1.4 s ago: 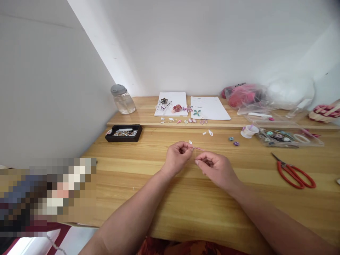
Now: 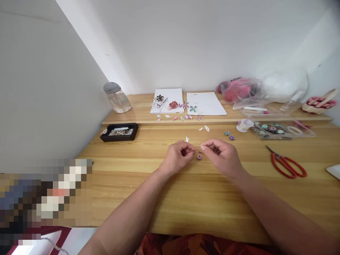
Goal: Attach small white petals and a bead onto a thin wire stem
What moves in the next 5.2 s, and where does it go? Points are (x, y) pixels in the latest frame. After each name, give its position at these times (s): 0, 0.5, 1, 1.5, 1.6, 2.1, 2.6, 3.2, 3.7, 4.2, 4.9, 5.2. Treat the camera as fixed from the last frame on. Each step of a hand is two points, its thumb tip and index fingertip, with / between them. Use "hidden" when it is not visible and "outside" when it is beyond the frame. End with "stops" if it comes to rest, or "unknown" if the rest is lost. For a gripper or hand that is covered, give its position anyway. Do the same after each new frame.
thin pink wire stem: (198, 152) (194, 145) (200, 152) (193, 145) (193, 145) (200, 151) (192, 145) (201, 153) (193, 145) (199, 154) (194, 146) (195, 151)
left hand: (194, 153)/(195, 152) (194, 145)/(191, 147) (199, 153)/(197, 155) (192, 144)/(189, 146) (192, 146)/(190, 147) (199, 152)/(197, 153) (191, 145)/(189, 146) (201, 153)/(199, 154) (191, 146)/(190, 147) (198, 156)/(199, 157) (190, 147)/(190, 148) (192, 152)/(195, 154)
right hand: (202, 148)/(202, 149) (194, 153)/(197, 155) (203, 145)/(204, 147) (195, 154)/(196, 156) (197, 152)/(198, 154) (200, 147)/(200, 149) (195, 154)/(196, 158) (200, 146)/(202, 149) (195, 157)/(195, 161) (201, 148)/(201, 150) (193, 158)/(195, 162) (199, 151)/(198, 154)

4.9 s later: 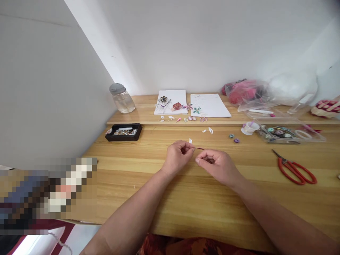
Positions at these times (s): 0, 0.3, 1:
left hand: (193, 149)/(193, 149) (195, 154)/(199, 156) (194, 147)/(193, 148)
right hand: (197, 160)/(199, 164) (202, 153)/(202, 156) (195, 158)/(198, 163)

